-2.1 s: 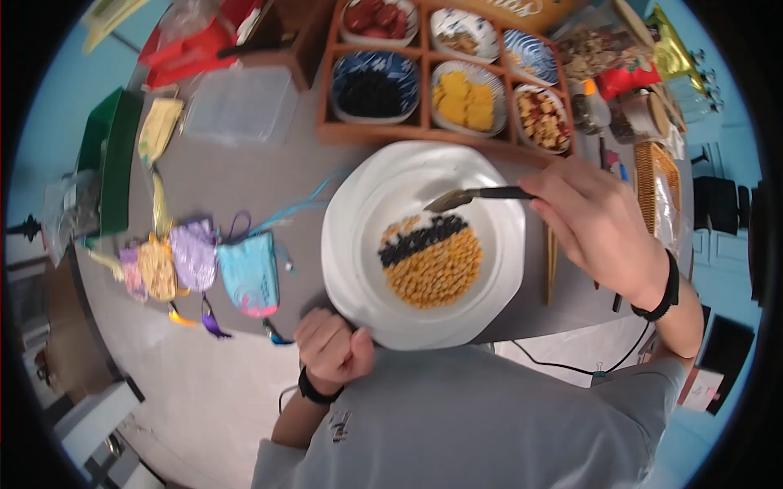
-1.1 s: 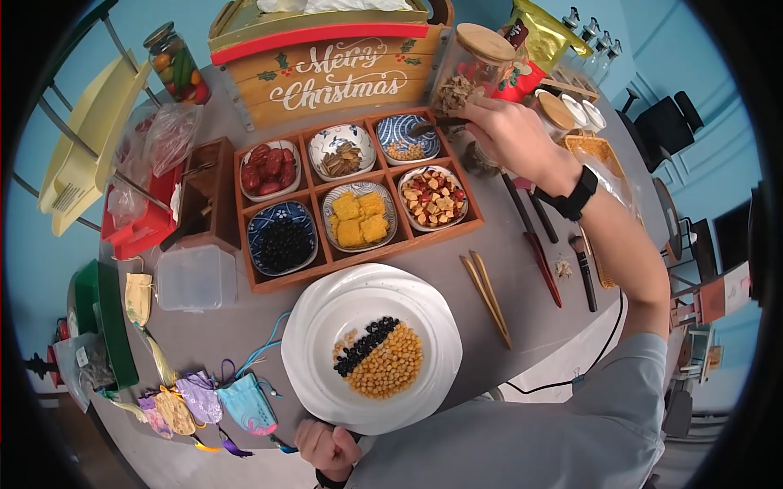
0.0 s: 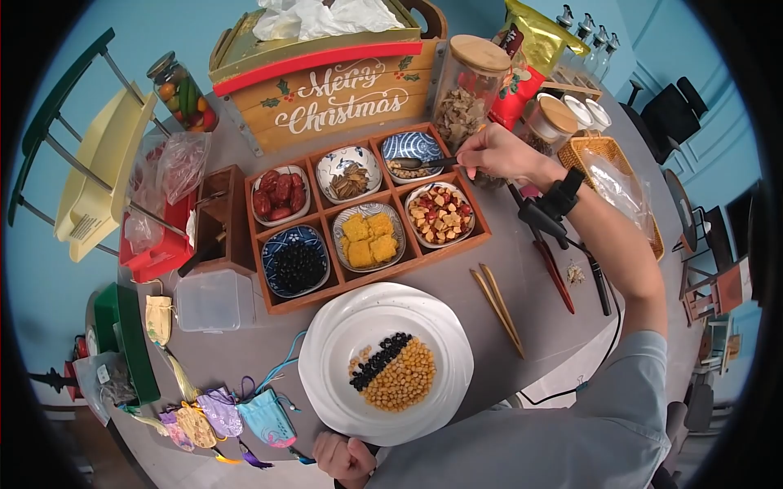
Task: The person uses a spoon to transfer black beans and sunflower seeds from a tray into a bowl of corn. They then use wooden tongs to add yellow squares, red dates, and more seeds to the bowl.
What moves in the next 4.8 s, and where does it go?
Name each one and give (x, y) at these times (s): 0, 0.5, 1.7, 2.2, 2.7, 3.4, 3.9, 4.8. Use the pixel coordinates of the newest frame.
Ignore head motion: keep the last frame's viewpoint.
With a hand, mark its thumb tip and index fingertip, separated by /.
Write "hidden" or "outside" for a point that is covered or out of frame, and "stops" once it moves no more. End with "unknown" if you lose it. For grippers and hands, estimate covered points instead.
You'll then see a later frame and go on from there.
metal spoon with black handle: (438, 163) (451, 160) (403, 313) (391, 328) (445, 241) (443, 153) (445, 158) (453, 157)
right hand: (461, 160)/(460, 168) (484, 161)/(480, 167) (445, 306)/(425, 298) (443, 328)/(408, 313) (478, 251)/(458, 235) (471, 150)/(453, 142) (467, 154)/(457, 149) (478, 157)/(471, 159)

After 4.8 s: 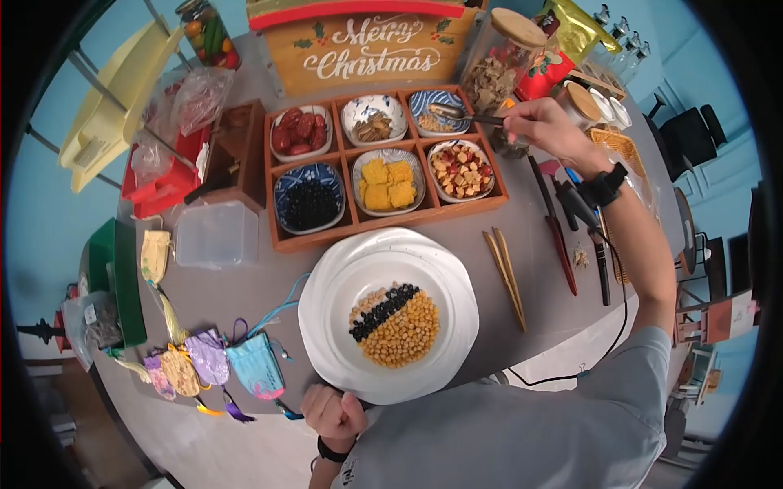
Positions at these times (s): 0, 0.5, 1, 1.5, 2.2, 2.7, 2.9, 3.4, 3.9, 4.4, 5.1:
metal spoon with black handle: (481, 119) (471, 235) (456, 256) (444, 259) (422, 271) (405, 281) (415, 276) (423, 275) (418, 288) (398, 309) (392, 329)
right hand: (506, 122)/(498, 124) (505, 230)/(492, 227) (490, 250)/(477, 242) (490, 260)/(472, 249) (480, 277)/(448, 260) (460, 289)/(424, 270) (465, 286)/(440, 269) (476, 287)/(448, 267) (473, 298)/(441, 282) (454, 319)/(419, 306) (448, 336)/(412, 326)

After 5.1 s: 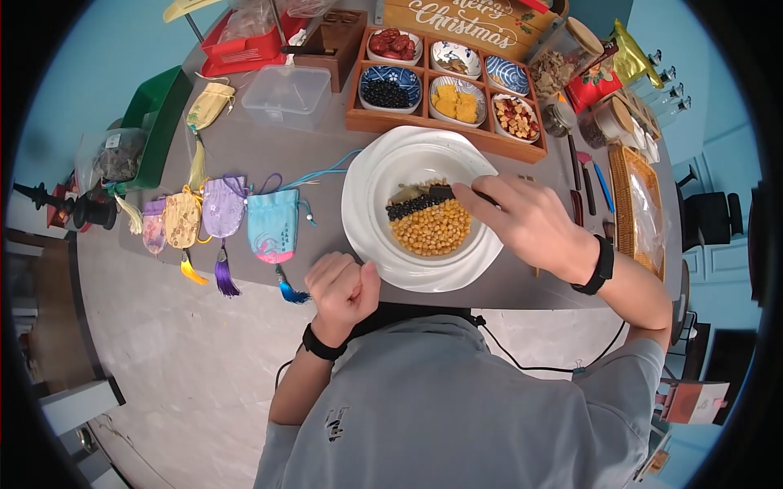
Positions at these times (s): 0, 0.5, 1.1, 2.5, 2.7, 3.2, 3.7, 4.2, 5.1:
metal spoon with black handle: (445, 191) (457, 181) (489, 174) (573, 215) (567, 214) (556, 209) (568, 202) (492, 55) (476, 70)
right hand: (491, 215)/(466, 188) (501, 204)/(478, 179) (529, 197)/(506, 173) (581, 244)/(587, 222) (576, 245)/(584, 222) (562, 242)/(572, 215) (577, 235)/(587, 213) (533, 76)/(527, 59) (499, 68)/(503, 81)

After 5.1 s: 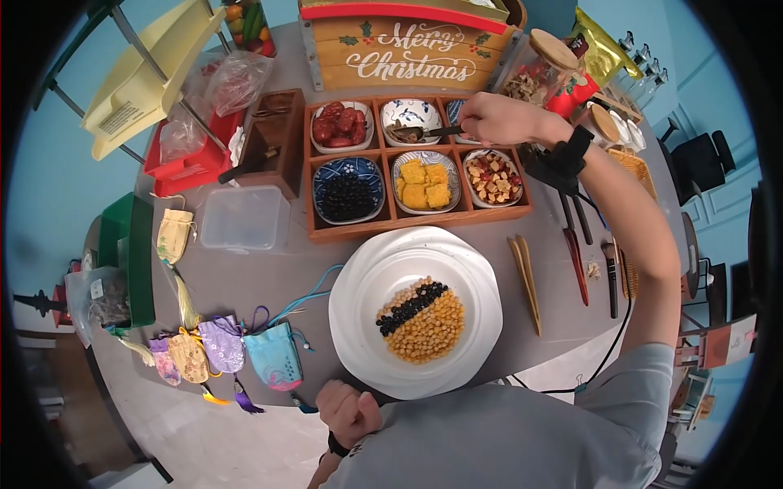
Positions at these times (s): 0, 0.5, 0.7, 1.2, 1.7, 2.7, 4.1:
metal spoon with black handle: (438, 132) (438, 127) (446, 121) (466, 178) (422, 274) (450, 251) (438, 130)
right hand: (464, 124)/(471, 137) (464, 124)/(468, 137) (476, 120)/(478, 133) (503, 174)/(499, 181) (459, 254)/(458, 253) (506, 254)/(494, 241) (466, 122)/(468, 132)

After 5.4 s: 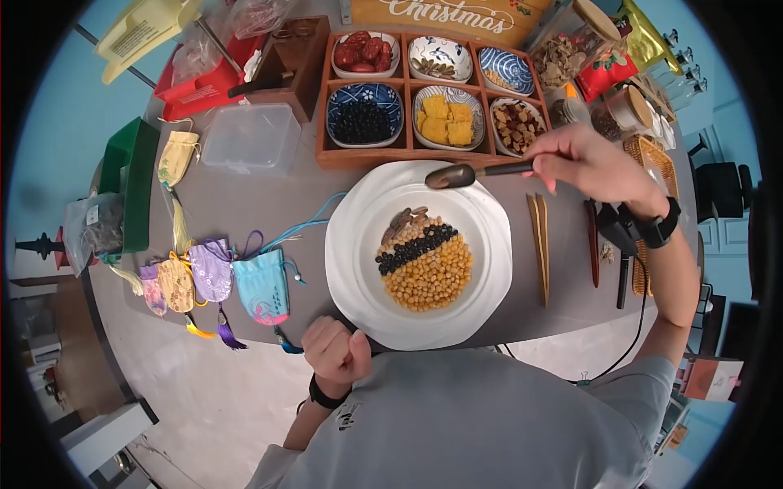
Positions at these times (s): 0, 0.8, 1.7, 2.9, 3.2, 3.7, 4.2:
metal spoon with black handle: (492, 171) (481, 202) (474, 215) (470, 206) (484, 211) (611, 224) (586, 255)
right hand: (538, 165)/(530, 169) (540, 246)/(528, 209) (528, 249)/(518, 216) (528, 244)/(517, 211) (538, 248)/(530, 215) (628, 262)/(634, 250) (587, 281)/(599, 276)

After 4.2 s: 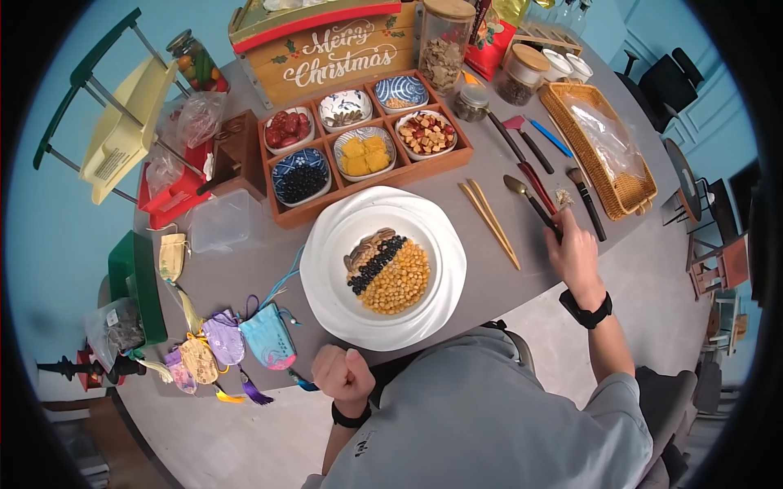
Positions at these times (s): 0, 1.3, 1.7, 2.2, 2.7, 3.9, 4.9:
wooden tongs: (491, 221) (491, 221) (491, 221) (491, 221) (491, 221) (487, 159) (407, 134)
right hand: (549, 230)/(557, 220) (530, 231)/(544, 231) (529, 233)/(545, 230) (533, 234)/(544, 230) (532, 235)/(543, 229) (490, 171)/(491, 158) (413, 124)/(416, 117)

